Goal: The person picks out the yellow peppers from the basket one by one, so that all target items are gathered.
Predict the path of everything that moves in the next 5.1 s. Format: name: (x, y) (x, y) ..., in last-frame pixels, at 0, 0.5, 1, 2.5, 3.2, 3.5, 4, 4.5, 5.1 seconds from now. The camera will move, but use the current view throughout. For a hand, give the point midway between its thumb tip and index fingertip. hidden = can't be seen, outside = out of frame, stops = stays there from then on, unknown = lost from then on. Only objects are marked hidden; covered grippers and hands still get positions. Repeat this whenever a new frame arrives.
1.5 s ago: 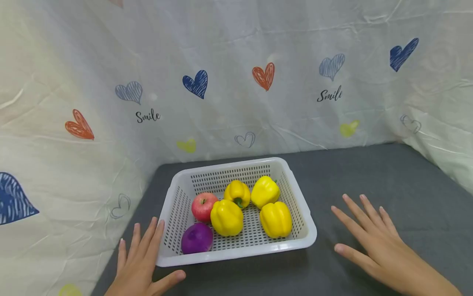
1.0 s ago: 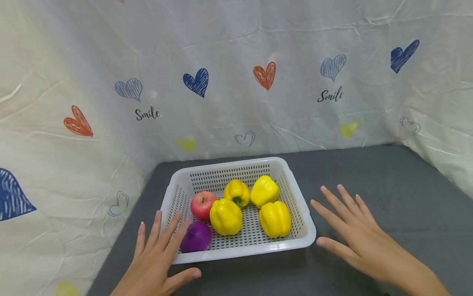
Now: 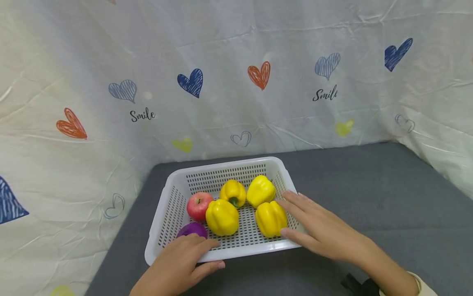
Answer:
yellow bell pepper: (271, 219) (271, 219) (271, 218) (268, 226) (271, 218) (276, 208) (285, 194) (295, 181) (303, 174)
left hand: (221, 256) (218, 264) stops
right hand: (278, 218) (267, 212) (260, 213) (260, 229) (262, 215) (269, 205) (281, 190) (294, 178) (302, 169)

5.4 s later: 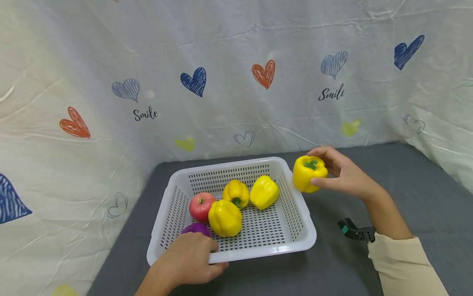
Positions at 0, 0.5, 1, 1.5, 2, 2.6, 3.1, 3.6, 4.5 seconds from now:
yellow bell pepper: (310, 174) (313, 175) (310, 180) (310, 183) stops
right hand: (310, 168) (313, 169) (308, 175) (307, 179) (305, 180) (304, 181) (304, 181) (303, 181) (303, 177)

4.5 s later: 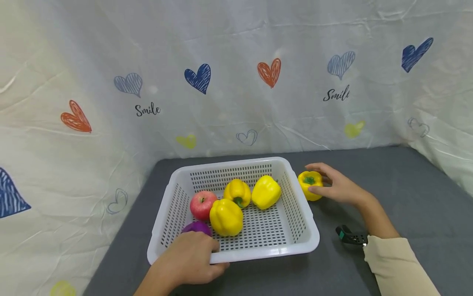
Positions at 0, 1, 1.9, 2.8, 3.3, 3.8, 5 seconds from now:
yellow bell pepper: (226, 218) (226, 218) (228, 216) (244, 220) (253, 231) (254, 232) (256, 219)
right hand: (306, 179) (259, 191) (227, 220) (241, 219) (237, 236) (240, 240) (244, 221)

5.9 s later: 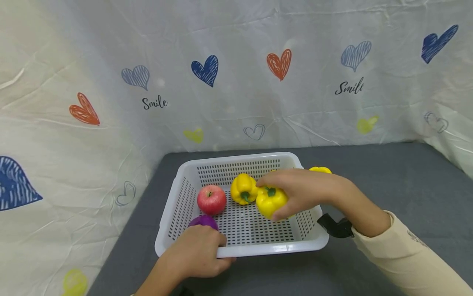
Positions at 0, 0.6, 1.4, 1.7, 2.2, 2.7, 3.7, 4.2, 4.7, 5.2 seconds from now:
yellow bell pepper: (273, 202) (284, 189) (308, 182) (316, 181) (332, 178) (343, 178) (355, 181) (352, 184) stops
right hand: (263, 206) (274, 192) (296, 183) (303, 179) (320, 175) (333, 175) (346, 179) (342, 182) stops

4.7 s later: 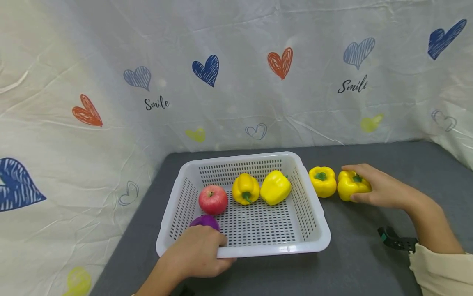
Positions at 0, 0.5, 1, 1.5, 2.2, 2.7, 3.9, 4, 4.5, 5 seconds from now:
yellow bell pepper: (276, 187) (276, 187) (276, 187) (276, 187) (276, 187) (275, 188) (276, 208) (276, 209) (268, 208) (267, 208)
right hand: (344, 184) (345, 182) (348, 178) (342, 176) (299, 171) (271, 178) (259, 205) (260, 208) (254, 208) (253, 210)

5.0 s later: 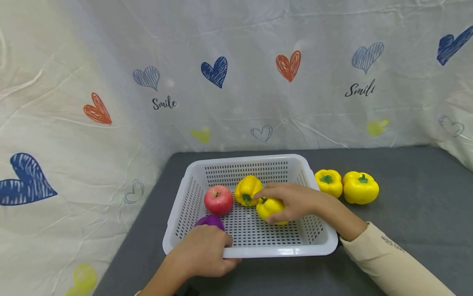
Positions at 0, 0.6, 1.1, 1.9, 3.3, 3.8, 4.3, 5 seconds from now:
yellow bell pepper: (273, 210) (272, 212) (275, 209) (282, 207) (308, 201) (319, 200) (325, 201) (340, 201)
right hand: (259, 211) (259, 213) (263, 215) (271, 209) (298, 204) (311, 203) (323, 203) (343, 202)

